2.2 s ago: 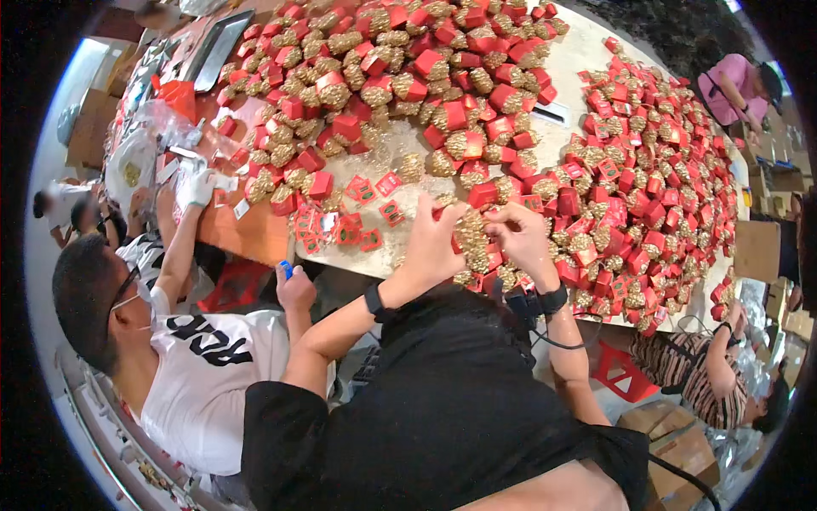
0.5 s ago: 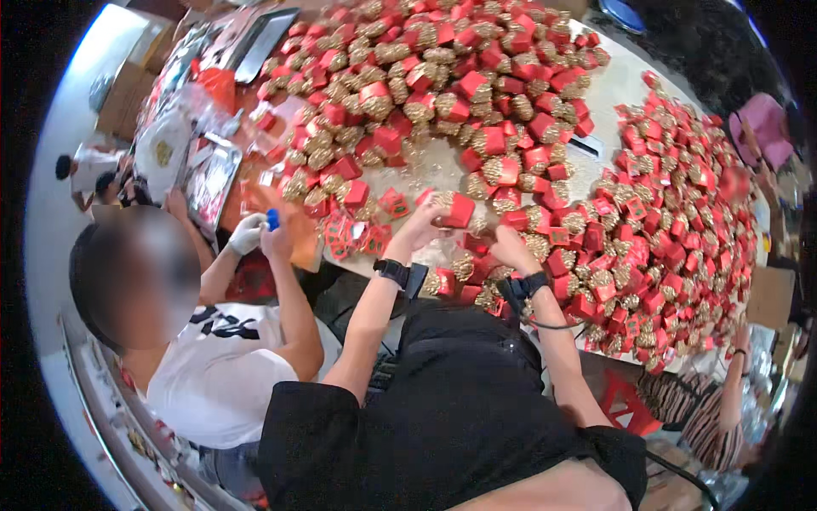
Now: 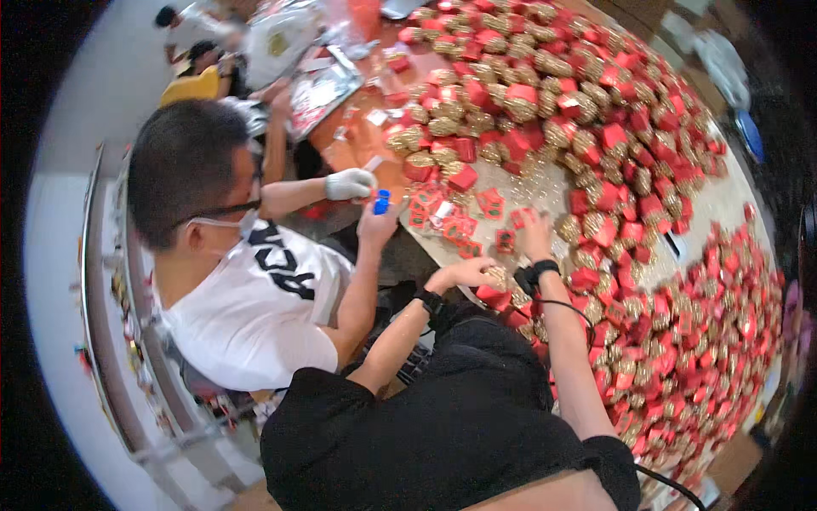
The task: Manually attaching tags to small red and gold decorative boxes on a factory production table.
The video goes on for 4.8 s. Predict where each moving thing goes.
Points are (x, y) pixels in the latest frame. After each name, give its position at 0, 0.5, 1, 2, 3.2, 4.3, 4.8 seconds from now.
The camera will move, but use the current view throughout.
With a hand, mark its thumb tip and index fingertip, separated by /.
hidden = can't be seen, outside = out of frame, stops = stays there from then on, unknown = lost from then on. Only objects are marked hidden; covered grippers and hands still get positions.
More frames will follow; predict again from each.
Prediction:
red and gold decorative box: (494, 284) (512, 254) (530, 244) (551, 312) hidden hidden hidden
red and gold decorative box: hidden hidden hidden (582, 244) (575, 231) (465, 257) (479, 261)
small red and green tag: (520, 218) (535, 226) (577, 243) (586, 289) hidden hidden hidden
left hand: (497, 284)/(499, 271) (518, 255)/(513, 241) (533, 254)/(534, 232) (546, 322)/(570, 294) (565, 234)/(588, 228) (478, 250)/(460, 247) (495, 257)/(475, 247)
right hand: (523, 229)/(520, 212) (541, 240)/(544, 233) (587, 245)/(582, 239) (575, 308)/(582, 307) (584, 343)/(590, 326) (517, 263)/(519, 262) (510, 254)/(511, 246)

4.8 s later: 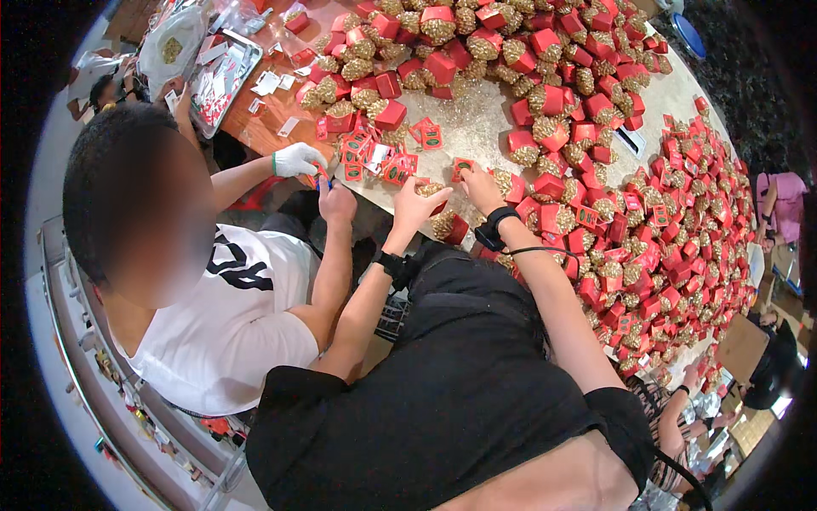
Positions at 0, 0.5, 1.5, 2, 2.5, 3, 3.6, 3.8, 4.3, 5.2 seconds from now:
red and gold decorative box: (431, 197) (467, 193) (485, 202) (491, 200) (518, 202) hidden hidden hidden hidden hidden
red and gold decorative box: (448, 226) (448, 226) (448, 226) (448, 226) (448, 226) (442, 225) (410, 237) (411, 244) (439, 206) (478, 200)
small red and green tag: (461, 169) (504, 176) (515, 186) (519, 175) hidden hidden hidden hidden hidden hidden
bunch of red and green tags: hidden hidden hidden hidden (402, 160) (402, 160) (394, 148) (418, 150) (464, 152) (464, 152)
left hand: (448, 189)/(424, 184) (483, 202)/(464, 186) (500, 213)/(479, 191) (507, 206)/(481, 188) (501, 194)/(477, 160) (446, 222)/(423, 219) (418, 249)/(404, 230) (422, 254)/(409, 240) (448, 211)/(433, 189) (486, 208)/(476, 180)
right hand: (462, 184)/(461, 175) (497, 186)/(489, 180) (508, 196)/(505, 196) (508, 192)/(509, 190) (547, 201)/(547, 203) (592, 250)/(602, 241) (388, 190)/(370, 172) (422, 180)/(404, 167) (483, 175)/(488, 159) (539, 198)/(531, 199)

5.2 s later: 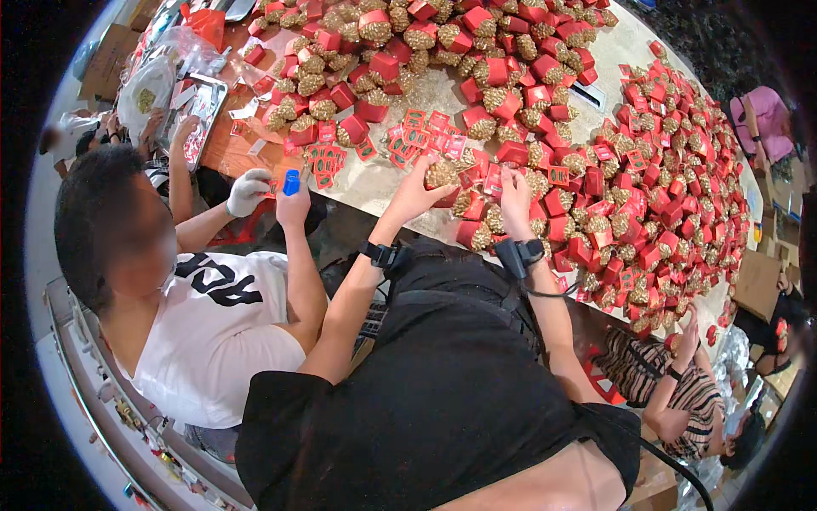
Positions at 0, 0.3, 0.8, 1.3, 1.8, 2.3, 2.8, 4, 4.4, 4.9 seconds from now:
red and gold decorative box: (442, 180) (449, 183) (455, 187) (460, 188) (465, 202) (473, 230) (475, 232) hidden hidden hidden
small red and green tag: (493, 183) (496, 185) (509, 184) (507, 186) (510, 191) (502, 214) (501, 218) hidden hidden hidden
small red and green tag: hidden hidden hidden hidden hidden (426, 195) (426, 195) (429, 197) (426, 185) (441, 182)
left hand: (452, 187)/(437, 163) (460, 196)/(445, 166) (467, 201)/(453, 170) (468, 206)/(463, 175) (469, 220)/(469, 185) (466, 245)/(458, 209) (468, 245)/(462, 212) (428, 196)/(426, 190) (422, 176)/(423, 177) (442, 166)/(444, 172)
right hand: (504, 167)/(498, 171) (503, 175)/(492, 175) (501, 179)/(487, 179) (494, 186)/(490, 176) (487, 194)/(487, 184) (486, 219)/(482, 215) (485, 221)/(484, 218) (437, 191)/(426, 187) (443, 189)/(434, 185) (452, 177)/(444, 167)

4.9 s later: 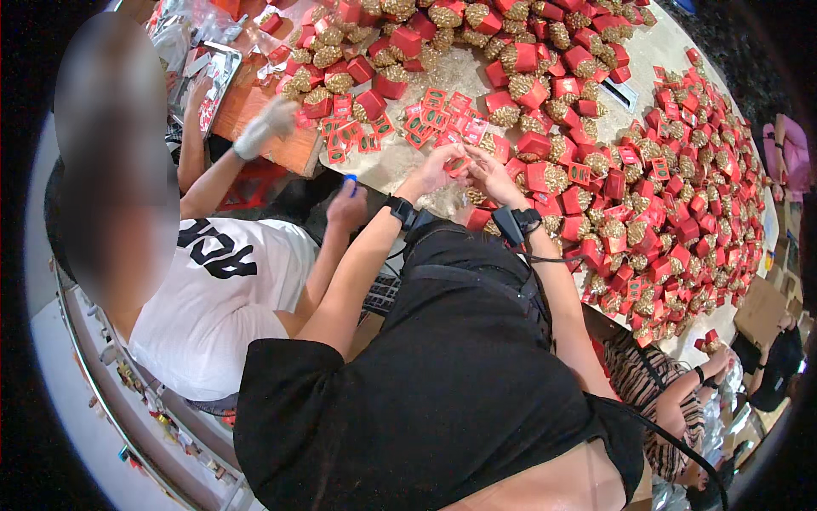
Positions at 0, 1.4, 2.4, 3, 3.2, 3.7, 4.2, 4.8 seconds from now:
red and gold decorative box: hidden (494, 149) (515, 158) (522, 166) (522, 168) (653, 210) hidden hidden
red and gold decorative box: hidden (506, 109) (506, 109) (506, 109) (506, 109) (506, 109) (508, 110) (458, 105)
small red and green tag: (457, 166) (534, 165) (557, 164) (564, 174) hidden hidden hidden hidden
small red and green tag: hidden hidden hidden hidden hidden hidden (487, 169) (493, 149)
left hand: (460, 150)/(461, 157) (471, 112)/(462, 103) (509, 126)/(523, 135) (527, 144)/(523, 142) (535, 159)/(519, 154) (530, 159)/(522, 144) (508, 112)/(531, 104) (468, 103)/(460, 93)
right hand: (468, 162)/(461, 151) (524, 179)/(529, 179) (543, 182)/(550, 170) (557, 185)/(559, 176) (558, 188)/(557, 184) (659, 233)/(664, 229) (493, 192)/(494, 187) (487, 155)/(491, 140)

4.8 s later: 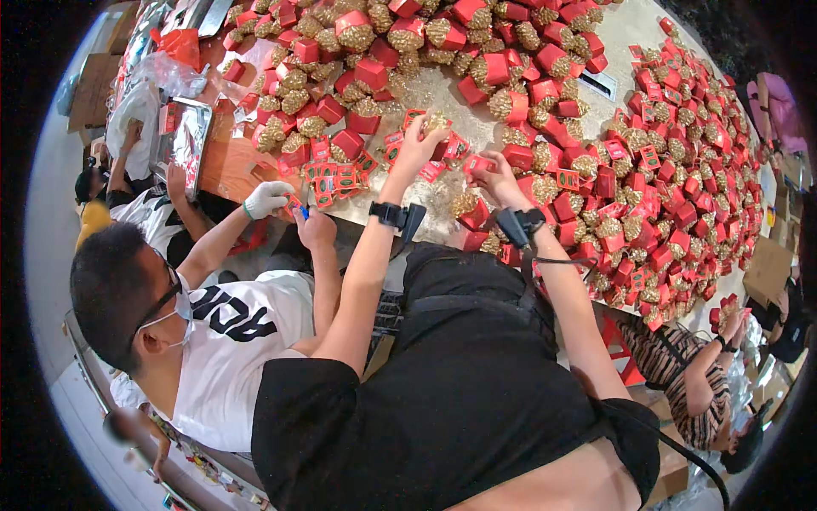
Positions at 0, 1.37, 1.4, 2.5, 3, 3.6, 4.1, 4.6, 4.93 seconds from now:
red and gold decorative box: (437, 132) (477, 168) (480, 172) (510, 224) (535, 210) hidden hidden hidden hidden
red and gold decorative box: (508, 105) (508, 105) (508, 105) (508, 105) (508, 105) (482, 125) (401, 171) (442, 188) (479, 211)
small red and green tag: (479, 166) (497, 177) (499, 177) (528, 202) hidden hidden hidden hidden hidden
small red and green tag: hidden hidden hidden hidden hidden hidden (418, 122) (468, 157) (510, 162)
left hand: (446, 128)/(436, 116) (466, 142)/(477, 150) (474, 150)/(479, 149) (499, 245)/(506, 196) (508, 235)/(521, 179) (495, 128)/(472, 107) (422, 176)/(399, 160) (456, 190)/(438, 171) (484, 218)/(474, 183)
right hand: (474, 174)/(476, 157) (492, 182)/(493, 170) (498, 179)/(500, 168) (540, 219)/(535, 219) (571, 220)/(570, 215) (514, 231)/(523, 214) (433, 129)/(426, 123) (481, 147)/(473, 140) (496, 187)/(493, 178)

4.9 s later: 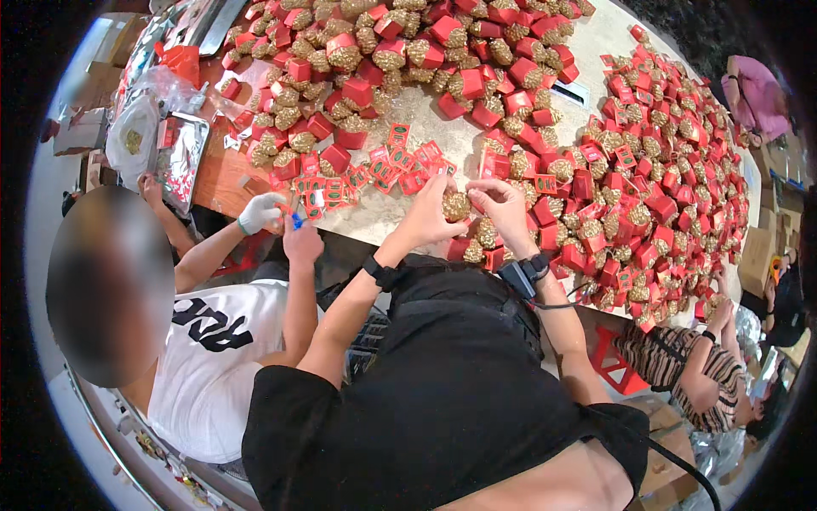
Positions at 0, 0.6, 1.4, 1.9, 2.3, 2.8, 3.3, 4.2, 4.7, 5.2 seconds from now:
red and gold decorative box: (454, 206) (463, 222) hidden hidden hidden hidden hidden hidden hidden hidden
red and gold decorative box: hidden hidden hidden (423, 174) (403, 196) (430, 198) (453, 215) (448, 227) stops
small red and green tag: (486, 167) (480, 195) hidden hidden hidden hidden hidden hidden hidden hidden
small red and green tag: hidden hidden hidden hidden (423, 160) (450, 185) (472, 196) hidden hidden hidden
left hand: (464, 221)/(453, 188) (469, 232)/(460, 206) (451, 195)/(444, 173) (434, 172)/(421, 157) (405, 185)/(395, 183) (443, 200)/(429, 188) (465, 227)/(454, 200) (458, 243)/(440, 218) stops
right hand: (474, 192)/(471, 183) (479, 209)/(481, 208) (516, 202)/(521, 177) (452, 167)/(448, 161) (428, 150)/(423, 144) (454, 177)/(446, 180) (470, 209)/(467, 202) (463, 221)/(462, 220) (466, 225)/(468, 221) (460, 221)/(462, 221)

